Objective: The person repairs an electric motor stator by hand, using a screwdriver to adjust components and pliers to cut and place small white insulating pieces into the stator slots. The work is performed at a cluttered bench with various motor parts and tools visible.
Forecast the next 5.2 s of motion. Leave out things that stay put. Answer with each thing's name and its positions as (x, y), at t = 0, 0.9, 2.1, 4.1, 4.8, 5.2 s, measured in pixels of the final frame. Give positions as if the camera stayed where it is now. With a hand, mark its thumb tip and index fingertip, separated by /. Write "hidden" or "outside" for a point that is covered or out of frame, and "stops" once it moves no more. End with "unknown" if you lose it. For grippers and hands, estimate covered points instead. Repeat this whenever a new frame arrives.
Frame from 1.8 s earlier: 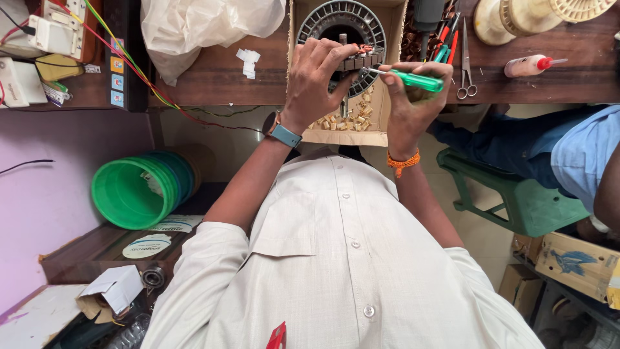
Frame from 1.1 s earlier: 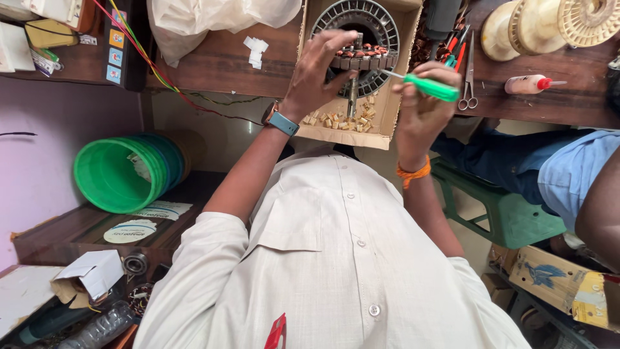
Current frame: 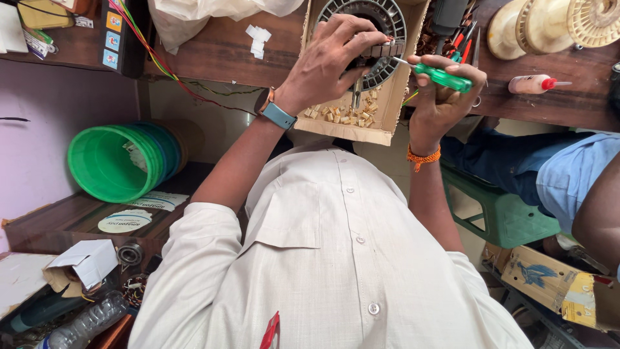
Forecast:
green-handled screwdriver: (437, 76) (389, 109) (473, 31) stops
copper-wound stator with shaft: (366, 50) (364, 70) (349, 56) stops
steel scissors: (487, 90) (487, 90) (487, 90) (465, 83) (465, 106) (467, 126)
left hand: (363, 70)/(382, 36) (364, 80)/(384, 50) (289, 59)/(285, 36) unknown
right hand: (422, 72)/(453, 68) (379, 95)/(395, 99) (460, 85)/(459, 79) (470, 111)/(487, 87) (453, 129)/(478, 113) (454, 130)/(468, 123)

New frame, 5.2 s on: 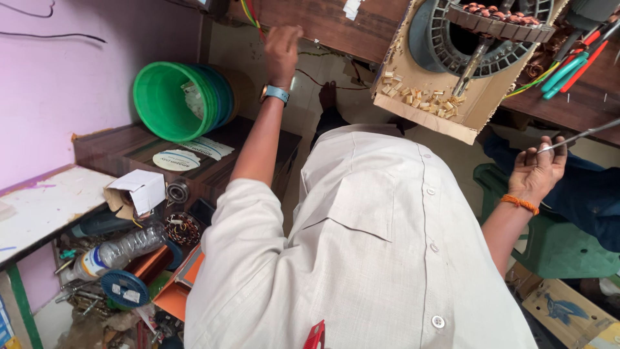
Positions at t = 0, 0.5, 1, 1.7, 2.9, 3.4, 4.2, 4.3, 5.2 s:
steel scissors: (579, 136) (602, 131) (460, 85) (464, 93) (595, 72) outside stops
small white insulating piece: hidden (355, 9) (454, 34) (462, 49) (433, 81) (451, 99) (450, 101) (450, 102) (455, 92)
left hand: (297, 28)/(300, 22) (346, 10)/outside (447, 28)/(453, 25) (462, 38)/(463, 41) (424, 81)/(427, 75) (442, 93)/(444, 93) (450, 97)/(445, 95) (453, 97)/(448, 92) (452, 93)/(454, 88)
right hand: (550, 136)/(570, 131) (546, 131)/(561, 127) (434, 139)/(427, 111) (438, 152)/(432, 123) (566, 95)/(590, 89) (460, 114)/(472, 97) (454, 104)/(459, 95) (459, 99)/(457, 93) (456, 93)/(468, 90)

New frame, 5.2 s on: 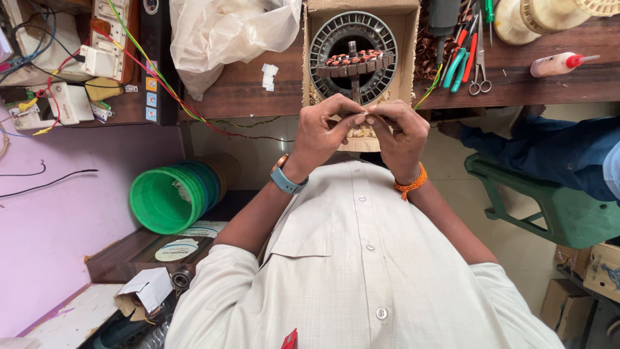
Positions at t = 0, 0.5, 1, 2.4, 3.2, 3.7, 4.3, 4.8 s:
copper-wound stator with shaft: (354, 65) (354, 65) (354, 65) (354, 53) (353, 42) (343, 43) (354, 49) (376, 44)
small white insulating piece: (365, 114) (364, 125) hidden (375, 55) (364, 45) (359, 48) (367, 56) (389, 48)
left hand: (362, 116)/(362, 112) (357, 127)/(356, 123) (361, 126)/(362, 119) (353, 63)/(361, 15) (361, 51)/(364, 28) (348, 56)/(358, 27) (361, 65)/(367, 42) (393, 53)/(389, 42)
right hand: (368, 115)/(375, 110) (366, 128)/(372, 124) (364, 126)/(374, 120) (381, 57)/(385, 52) (372, 45)/(371, 40) (364, 47)/(366, 44) (376, 63)/(370, 57) (406, 52)/(397, 49)

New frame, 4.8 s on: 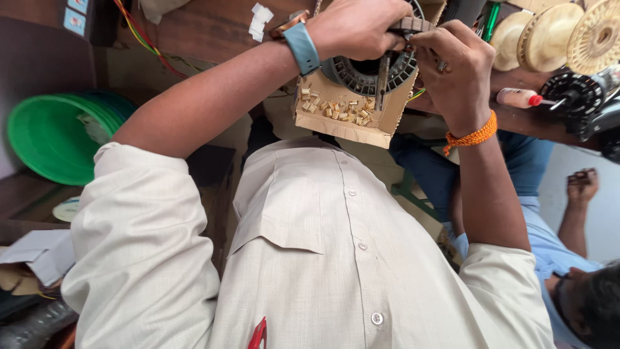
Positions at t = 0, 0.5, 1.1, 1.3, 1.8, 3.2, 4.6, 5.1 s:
copper-wound stator with shaft: (395, 27) (408, 31) (407, 29) (407, 29) (412, 29) (383, 17) (371, 70) (373, 71)
left hand: (402, 42)/(399, 28) (413, 48)/(409, 31) (409, 44)/(409, 36) (409, 45)/(409, 39) (420, 41)/(420, 27) (380, 23)/(386, 10) (369, 79)/(368, 56) (371, 84)/(370, 59)
right hand: (422, 47)/(417, 41) (437, 53)/(428, 46) (432, 46)/(426, 44) (430, 48)/(424, 44) (429, 43)/(427, 42) (398, 42)/(395, 15) (371, 81)/(383, 53) (368, 79)/(383, 52)

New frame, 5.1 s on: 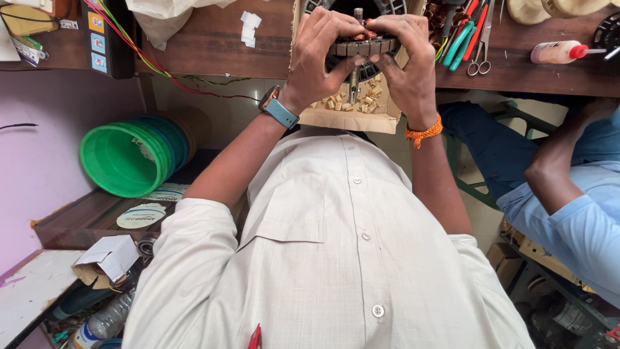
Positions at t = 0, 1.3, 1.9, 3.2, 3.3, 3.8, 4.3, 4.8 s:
copper-wound stator with shaft: (360, 46) (353, 50) (358, 44) (357, 54) (356, 53) (353, 40) (355, 34) (357, 37)
left hand: (366, 59)/(358, 32) (351, 62)/(356, 33) (360, 53)/(360, 29) (344, 75)/(357, 44) (347, 73)/(357, 40) (352, 64)/(360, 37) (355, 47)/(361, 14) (351, 52)/(357, 17)
right hand: (360, 55)/(373, 22) (352, 60)/(364, 27) (358, 52)/(373, 17) (374, 61)/(392, 34) (387, 66)/(399, 48) (417, 80)/(413, 75) (431, 74)/(409, 66) (470, 81)/(434, 72)

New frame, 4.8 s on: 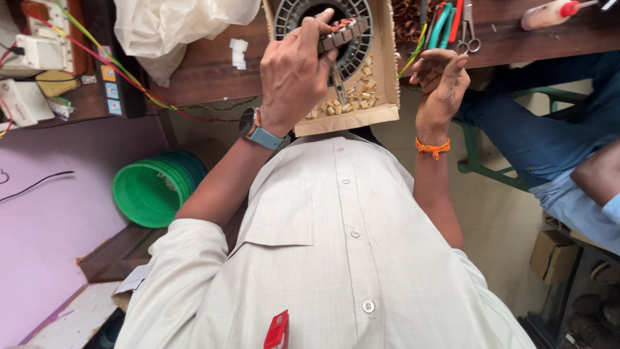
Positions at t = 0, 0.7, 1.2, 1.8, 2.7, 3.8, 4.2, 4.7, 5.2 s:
small white insulating piece: hidden hidden hidden hidden hidden hidden hidden (412, 70) (366, 108)
teal-handled pliers: (442, 23) (442, 23) (441, 16) (461, 27) (403, 106) (343, 93) (345, 93) (393, 121) (385, 134)
left hand: (330, 53)/(327, 19) (326, 72)/(326, 27) (321, 65)/(323, 27) (327, 51)/(327, 15) (329, 53)/(331, 24) (335, 59)/(342, 26) (335, 59)/(342, 25) (323, 67)/(325, 28) (360, 108)/(371, 98)
right hand: (458, 59)/(423, 58) (419, 51)/(412, 51) (425, 15)/outside (457, 19)/outside (416, 96)/(422, 64) (347, 105)/(352, 71) (336, 101)/(349, 68) (378, 120)/(394, 93) (371, 147)/(365, 121)

